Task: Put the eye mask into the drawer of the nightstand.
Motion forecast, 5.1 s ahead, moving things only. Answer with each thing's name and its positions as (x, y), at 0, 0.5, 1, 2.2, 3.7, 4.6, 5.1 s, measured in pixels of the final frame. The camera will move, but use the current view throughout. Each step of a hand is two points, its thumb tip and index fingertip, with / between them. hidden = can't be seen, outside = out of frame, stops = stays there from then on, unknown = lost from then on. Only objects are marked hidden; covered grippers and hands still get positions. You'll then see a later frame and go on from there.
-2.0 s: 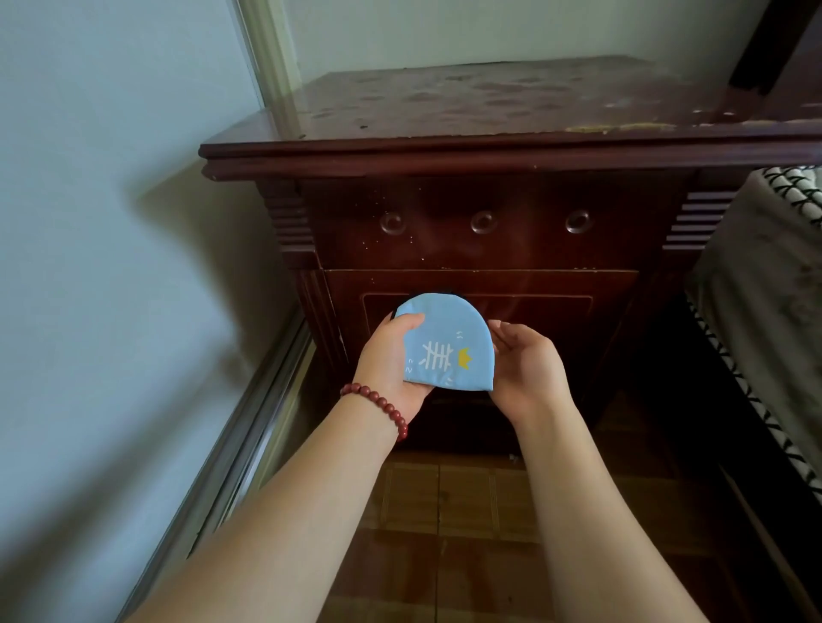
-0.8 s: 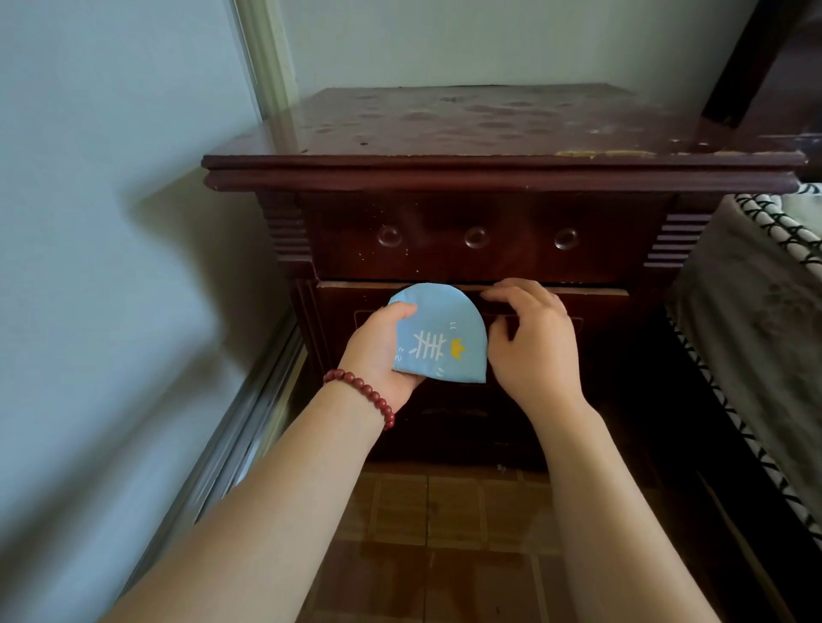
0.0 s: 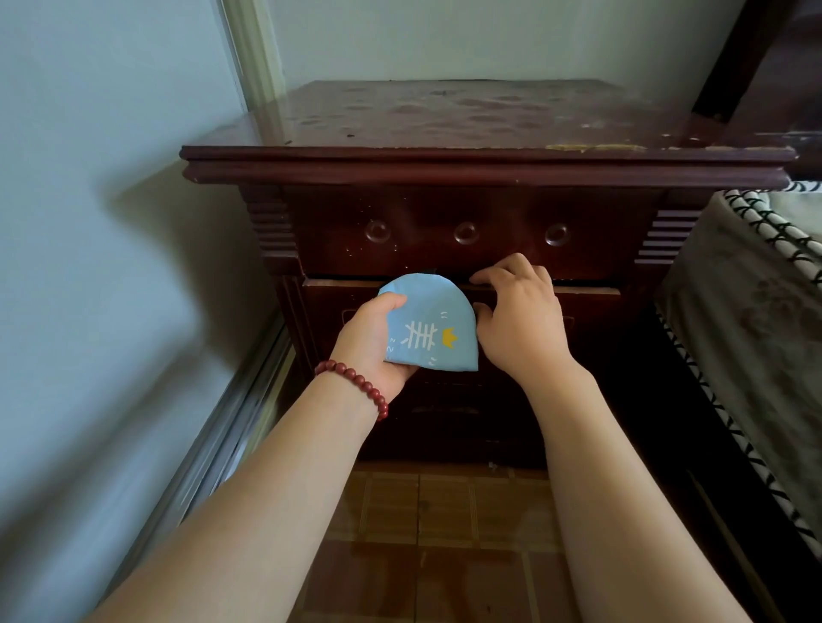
light blue folded eye mask: (432, 324) (429, 317) (441, 298) (447, 301) (469, 320) stops
dark red wooden nightstand drawer: (459, 334) (460, 347) (457, 358) (454, 411) stops
left hand: (411, 301)/(411, 303) (407, 290)/(406, 291) (414, 284)/(416, 282) (413, 300)/(414, 296) (442, 340)/(425, 307) (430, 341)/(420, 353) (427, 342)/(416, 342)
right hand: (480, 300)/(477, 273) (477, 304)/(472, 288) (488, 321)/(476, 305) (467, 390)/(491, 373) (489, 334)/(499, 340) (489, 350)/(493, 340) (482, 349)/(469, 326)

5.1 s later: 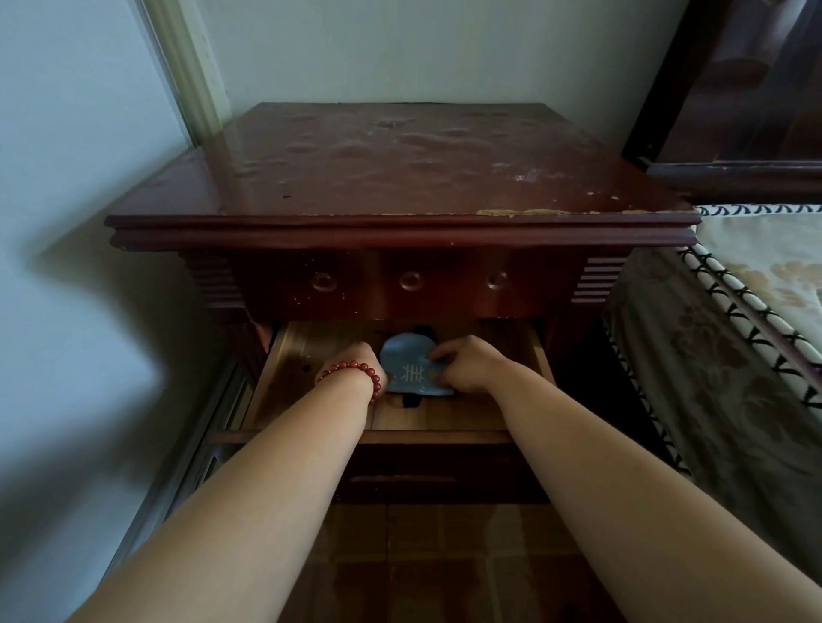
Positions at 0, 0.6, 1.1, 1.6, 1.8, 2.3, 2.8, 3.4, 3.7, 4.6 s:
light blue folded eye mask: (414, 365) (422, 365) (409, 381) (409, 381) (409, 381) (409, 381) (409, 381) (409, 381) (409, 381) hidden
dark red wooden nightstand drawer: (406, 460) (406, 460) (406, 460) (406, 460) (406, 460) (408, 459) (411, 444) (410, 414) (409, 392) (409, 366)
left hand: (385, 374)/(375, 374) (408, 368)/(386, 348) (411, 377)/(410, 355) (415, 418)/(400, 395) (413, 445)/(404, 403) (389, 437)/(397, 416) (389, 420)/(395, 398) (383, 399)/(389, 372) (380, 395)/(383, 355) (403, 407)/(395, 346)
right hand: (437, 379)/(426, 354) (432, 373)/(437, 338) (437, 371)/(436, 343) (412, 414)/(413, 381) (414, 444)/(415, 381) (431, 452)/(424, 382) (435, 427)/(435, 398) (438, 394)/(457, 373) (452, 393)/(460, 354) (446, 405)/(449, 351)

